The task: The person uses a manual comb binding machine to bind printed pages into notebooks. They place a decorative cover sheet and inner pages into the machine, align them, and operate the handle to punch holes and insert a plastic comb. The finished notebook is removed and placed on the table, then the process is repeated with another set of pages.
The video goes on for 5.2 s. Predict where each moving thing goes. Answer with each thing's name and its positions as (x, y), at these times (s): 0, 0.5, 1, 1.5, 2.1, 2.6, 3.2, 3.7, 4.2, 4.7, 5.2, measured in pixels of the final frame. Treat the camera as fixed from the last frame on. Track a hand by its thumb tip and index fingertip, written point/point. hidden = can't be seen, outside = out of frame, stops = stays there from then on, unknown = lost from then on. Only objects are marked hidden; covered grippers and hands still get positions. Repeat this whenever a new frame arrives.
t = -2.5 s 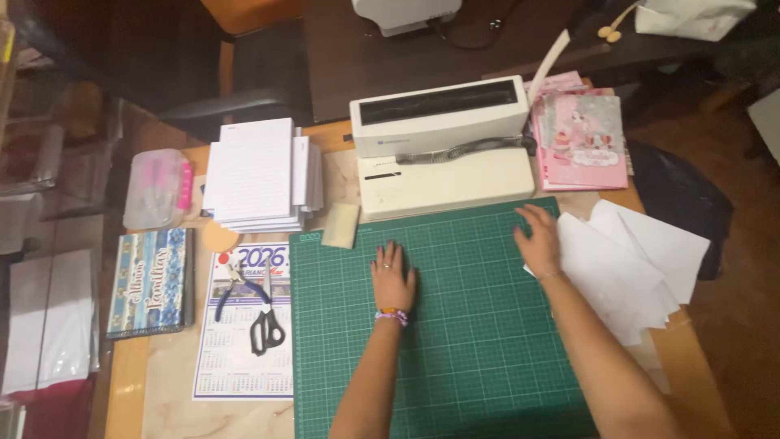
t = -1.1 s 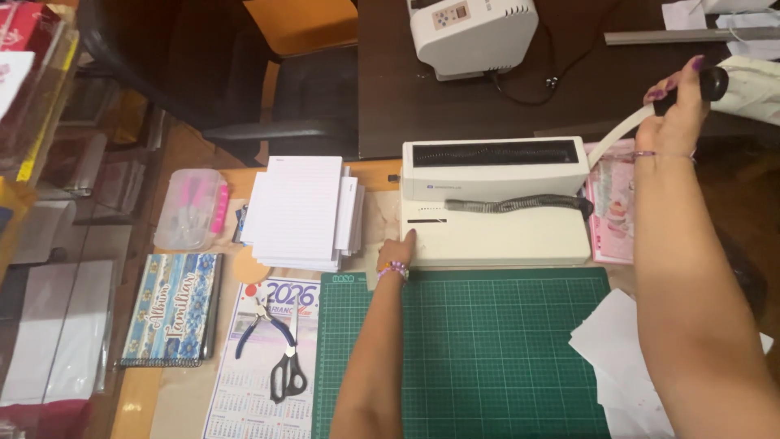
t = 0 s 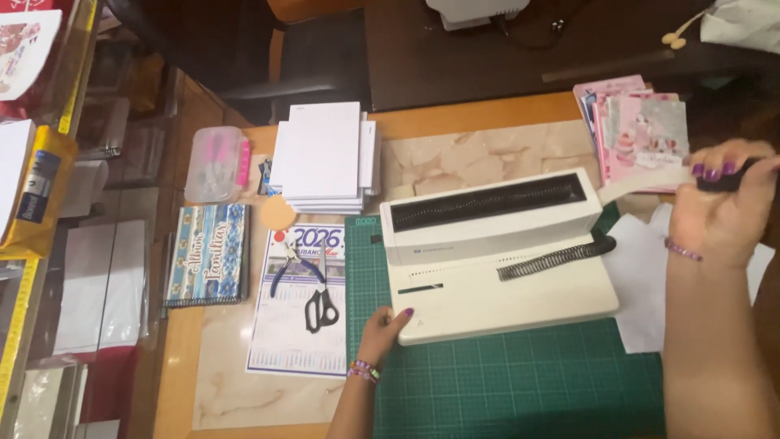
cream binding machine with lever: (497, 262) (471, 303) (464, 286) (465, 271) stops
left hand: (409, 311)/(389, 327) (391, 343)/(372, 354) (384, 319)/(371, 335) (387, 306)/(371, 314) (473, 344)/(464, 293) (467, 341)/(465, 291) (466, 342)/(463, 293) (466, 344)/(462, 294) (422, 346)/(413, 312) (413, 337)/(378, 305) (413, 336)/(371, 309)
right hand: (774, 163)/(739, 177) (729, 260)/(692, 262) (697, 215)/(674, 226) (687, 193)/(663, 200) (627, 144)/(631, 152) (631, 143)/(633, 149) (627, 143)/(633, 151) (618, 168)/(655, 147) (474, 324)/(474, 305) (525, 334)/(541, 294) (529, 332)/(542, 302)

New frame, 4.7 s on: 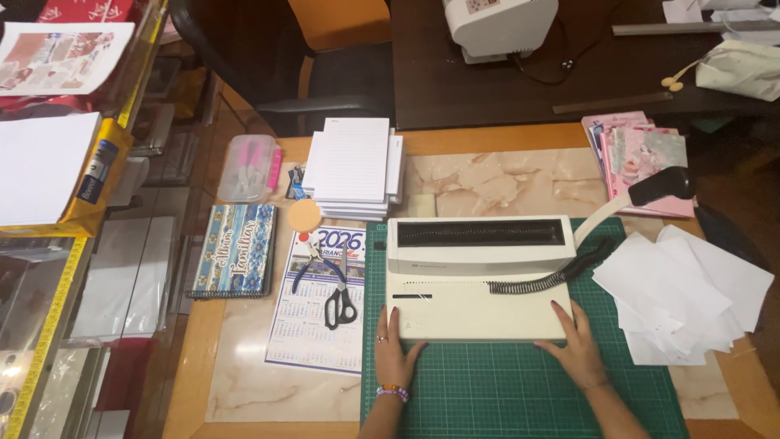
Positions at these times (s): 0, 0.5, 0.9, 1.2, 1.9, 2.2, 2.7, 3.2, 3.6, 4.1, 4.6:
black spiral binding coil: (555, 279) (555, 279) (555, 279) (555, 279) (577, 228) (551, 152) (476, 204) (504, 202) stops
left hand: (427, 341)/(395, 307) (428, 340)/(388, 311) (424, 338)/(390, 309) (424, 336)/(393, 311) (432, 329)/(420, 307) (458, 322)/(453, 303) (456, 321)/(452, 301) (453, 320)/(451, 301) (475, 305)/(477, 278) (496, 313)/(505, 293) (500, 302)/(504, 286)
right hand: (536, 344)/(553, 304) (540, 342)/(553, 312) (537, 340)/(557, 308) (541, 337)/(559, 305) (585, 235)/(574, 215) (582, 135)/(568, 108) (483, 208)/(468, 214) (487, 229)/(477, 222) (541, 296)/(529, 289) (617, 235)/(606, 225) (632, 209)/(667, 189)

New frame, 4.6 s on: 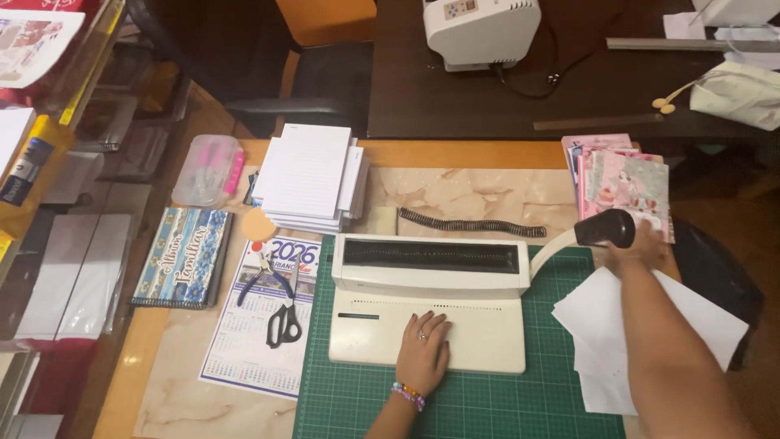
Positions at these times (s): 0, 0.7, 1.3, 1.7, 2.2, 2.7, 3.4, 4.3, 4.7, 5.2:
cream binding machine with lever: (429, 300) (429, 300) (429, 300) (429, 300) (429, 300) (429, 300) (429, 300) (429, 300) (429, 300) (409, 320)
pink illustrated front cover: (634, 193) (646, 208) (515, 366) (452, 413) (503, 373) (513, 367) (507, 353) (465, 350) (413, 361) (410, 366)
back cover board with white and grey inside: hidden hidden (475, 394) outside (429, 436) stops
small thin white strip: hidden hidden hidden hidden hidden (415, 373) hidden (321, 341) (320, 344) (318, 347)
left hand: (444, 341)/(450, 325) (443, 343)/(448, 326) (459, 370)/(460, 353) (395, 395)/(398, 397) (399, 363)/(399, 356) (421, 416)/(419, 414) (407, 378)/(415, 344) (306, 338)/(309, 333) (393, 363)/(396, 337) (410, 381)/(409, 344)
right hand: (606, 243)/(644, 224) (659, 248)/(666, 248) (515, 419)/(526, 413) (515, 414)/(515, 413) (558, 396)/(559, 397) (570, 390)/(568, 388) (547, 389)/(551, 378) (519, 369)/(521, 363) (466, 383)/(477, 366) (619, 257)/(592, 264)

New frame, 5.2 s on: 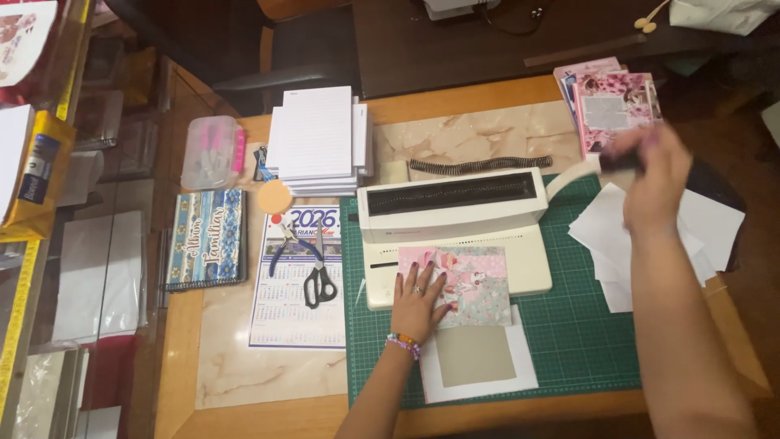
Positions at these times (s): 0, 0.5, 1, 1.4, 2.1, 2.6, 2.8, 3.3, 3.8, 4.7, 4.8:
pink illustrated front cover: (455, 287) (456, 285) (454, 287) (453, 287) (464, 286) (472, 278) (463, 271) (459, 267) (459, 268) (474, 267) (470, 267)
left hand: (452, 306)/(445, 274) (453, 306)/(445, 275) (451, 305)/(444, 274) (455, 308)/(445, 274) (443, 310)/(432, 276) (452, 334)/(444, 278) (429, 314)/(424, 278) (422, 304)/(417, 272) (419, 304)/(416, 275) (430, 305)/(425, 275) (430, 305)/(422, 276)
right hand: (647, 135)/(620, 150) (582, 329)/(582, 347) (584, 326)/(578, 322) (608, 182)/(670, 131) (510, 269)/(504, 248) (520, 309)/(508, 275) (507, 303)/(497, 268) (502, 296)/(492, 262) (503, 296)/(492, 266) (523, 300)/(512, 270) (519, 299)/(509, 270)

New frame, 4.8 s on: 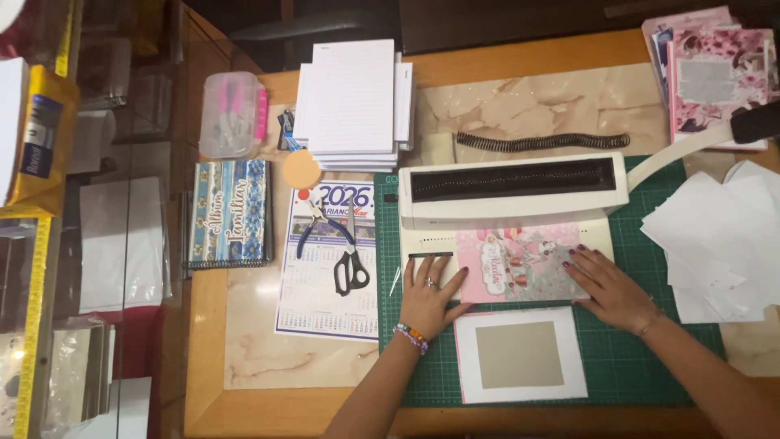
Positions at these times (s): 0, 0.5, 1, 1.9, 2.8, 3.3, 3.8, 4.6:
left hand: (473, 304)/(465, 269) (474, 300)/(453, 256) (472, 299)/(450, 265) (472, 297)/(450, 258) stops
right hand: (572, 298)/(566, 268) (572, 294)/(565, 263) (570, 295)/(565, 262) (584, 289)/(603, 272) (491, 291)/(497, 271) (483, 289)/(489, 276) (478, 289)/(486, 277) (571, 287)/(589, 262)

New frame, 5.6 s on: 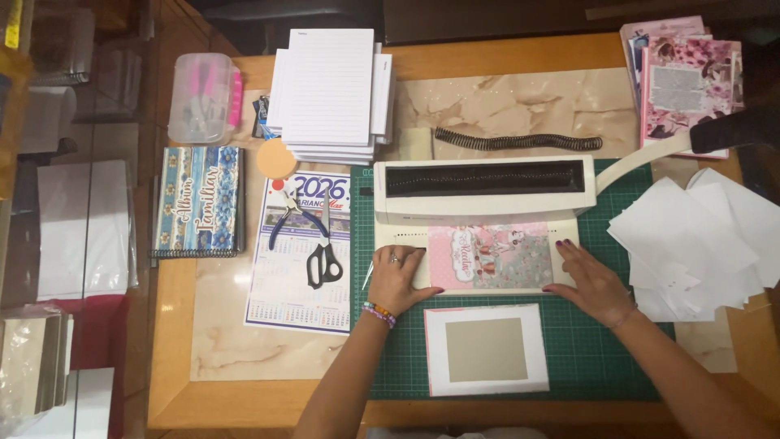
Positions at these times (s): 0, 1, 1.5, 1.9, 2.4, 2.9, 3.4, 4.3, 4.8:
left hand: (440, 290)/(423, 252) (442, 287)/(426, 251) (443, 285)/(424, 257) (444, 297)/(426, 253) (442, 283)/(421, 258) (438, 292)/(426, 254) (440, 289)/(423, 259) (450, 214)/(408, 155) (451, 213)/(406, 154)
right hand: (546, 285)/(563, 268) (550, 287)/(558, 260) (551, 292)/(553, 256) (550, 290)/(553, 260) (554, 283)/(554, 253) (546, 292)/(546, 256) (547, 288)/(553, 263) (700, 193)/(693, 178) (672, 241)/(680, 239)

